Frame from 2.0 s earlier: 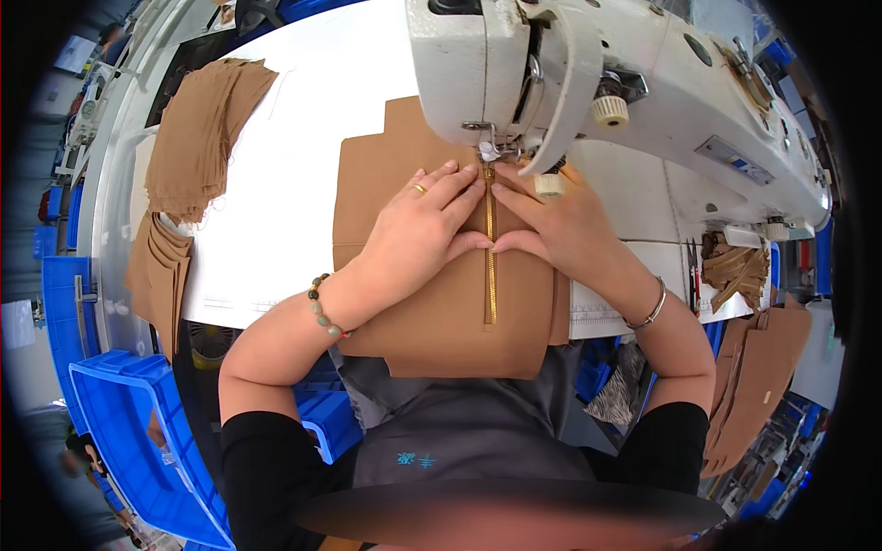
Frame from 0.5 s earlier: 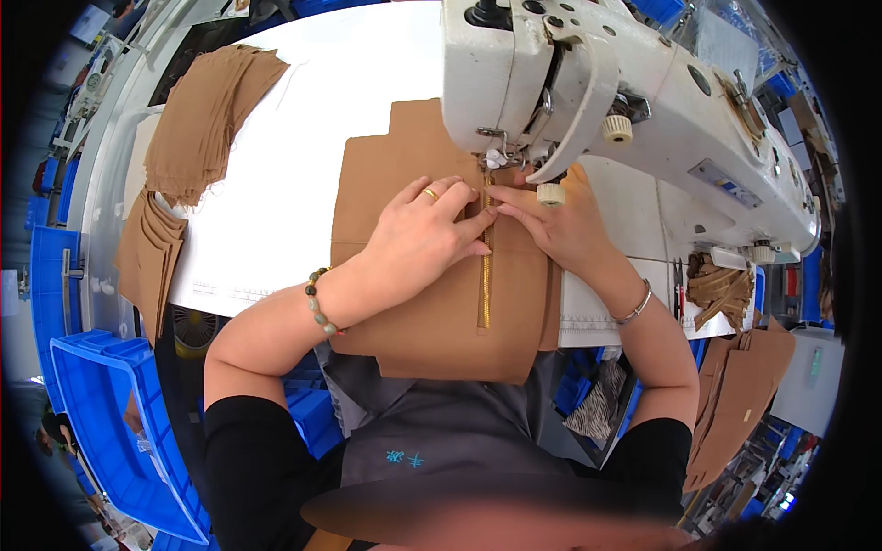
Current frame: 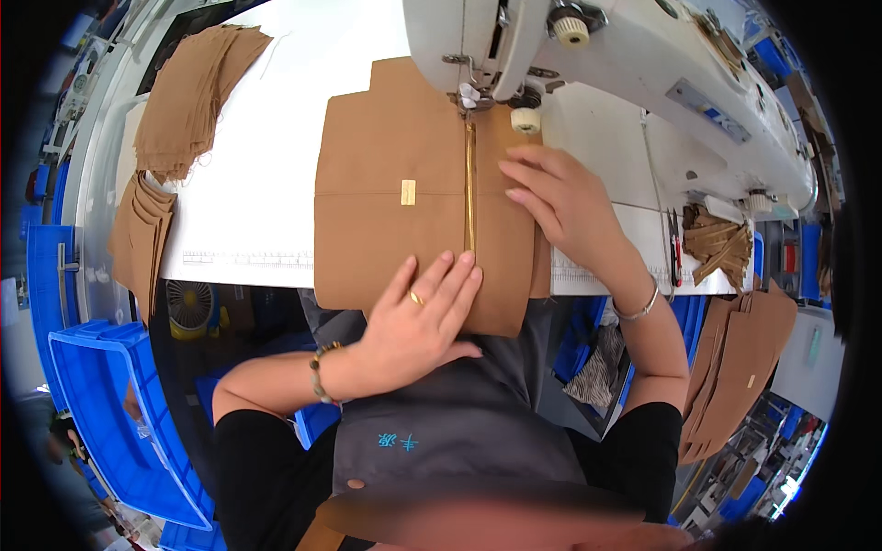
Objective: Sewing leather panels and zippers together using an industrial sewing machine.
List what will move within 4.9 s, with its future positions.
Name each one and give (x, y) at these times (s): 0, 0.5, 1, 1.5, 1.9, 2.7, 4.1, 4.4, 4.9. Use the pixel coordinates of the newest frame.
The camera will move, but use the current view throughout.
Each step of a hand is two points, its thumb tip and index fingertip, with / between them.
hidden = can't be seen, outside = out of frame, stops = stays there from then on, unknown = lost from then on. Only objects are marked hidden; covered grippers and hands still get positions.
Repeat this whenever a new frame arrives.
left hand: (474, 327)/(481, 270) (433, 246)/(435, 248) (429, 241)/(429, 253) (427, 240)/(433, 252) (428, 244)/(433, 244) (426, 239)/(439, 246) (432, 314)/(462, 280) (433, 319)/(462, 283) (471, 345)/(457, 287)
right hand: (512, 194)/(509, 167) (506, 294)/(511, 277) (484, 288)/(482, 273) (498, 299)/(482, 276) (493, 295)/(483, 278) (493, 297)/(485, 282) (482, 322)/(472, 294) (494, 324)/(488, 300) (480, 306)/(474, 266)

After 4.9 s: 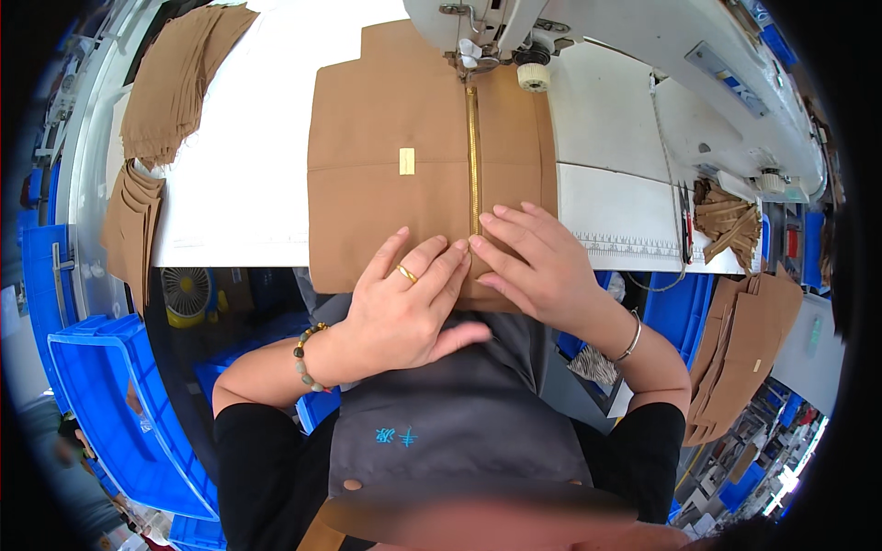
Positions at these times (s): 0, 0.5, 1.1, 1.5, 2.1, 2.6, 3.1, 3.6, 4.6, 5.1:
brown leather panel with gold zipper: (430, 165) (428, 166) (427, 162) (426, 163) (427, 152) (428, 146) (429, 143) (431, 156) (425, 113) (427, 100)
left hand: (476, 323)/(459, 261) (449, 218)/(455, 165) (457, 216)/(453, 117) (454, 215)/(457, 115) (459, 200)/(455, 102) (459, 192)/(454, 97) (454, 187)/(457, 93) (435, 188)/(439, 97) (459, 179)/(458, 97) (457, 179)/(446, 109)
right hand: (484, 281)/(478, 238) (479, 278)/(475, 243) (479, 185)/(477, 118) (484, 198)/(475, 121) (484, 186)/(473, 104) (484, 176)/(475, 95) (481, 170)/(485, 100) (470, 207)/(477, 145) (483, 200)/(483, 112) (484, 193)/(486, 124)

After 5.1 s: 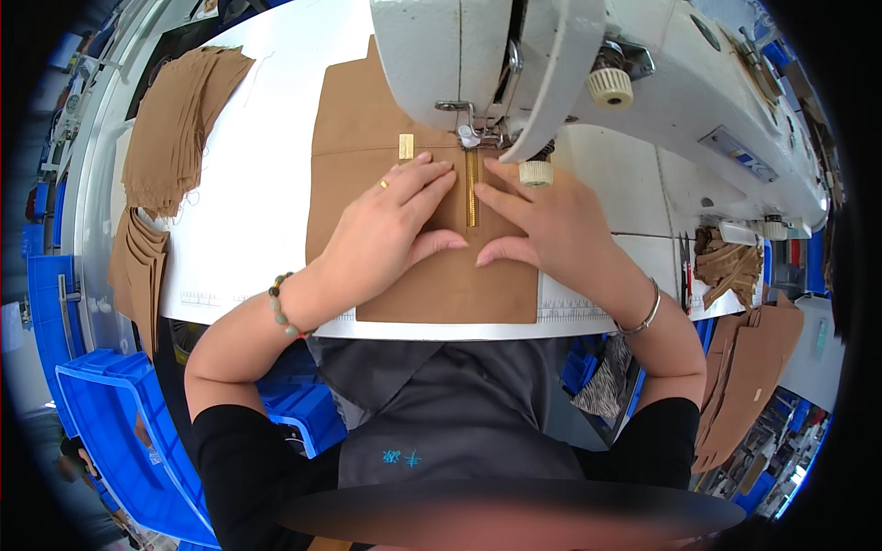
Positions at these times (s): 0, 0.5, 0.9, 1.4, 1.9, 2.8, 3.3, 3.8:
brown leather panel with gold zipper: (426, 165) (425, 165) (423, 139) (423, 137) (412, 112) (409, 109) (401, 102) (400, 99)
left hand: (457, 247)/(446, 174) (456, 262)/(464, 193) (462, 232)/(456, 169) (462, 270)/(462, 198) (465, 237)/(464, 166) (463, 234)/(465, 174) (465, 222)/(461, 162) unknown
right hand: (484, 260)/(486, 190) (483, 272)/(478, 198) (477, 243)/(482, 184) (488, 265)/(480, 200) (484, 234)/(482, 165) (492, 208)/(492, 170) (481, 210)/(486, 169) (484, 208)/(478, 161)

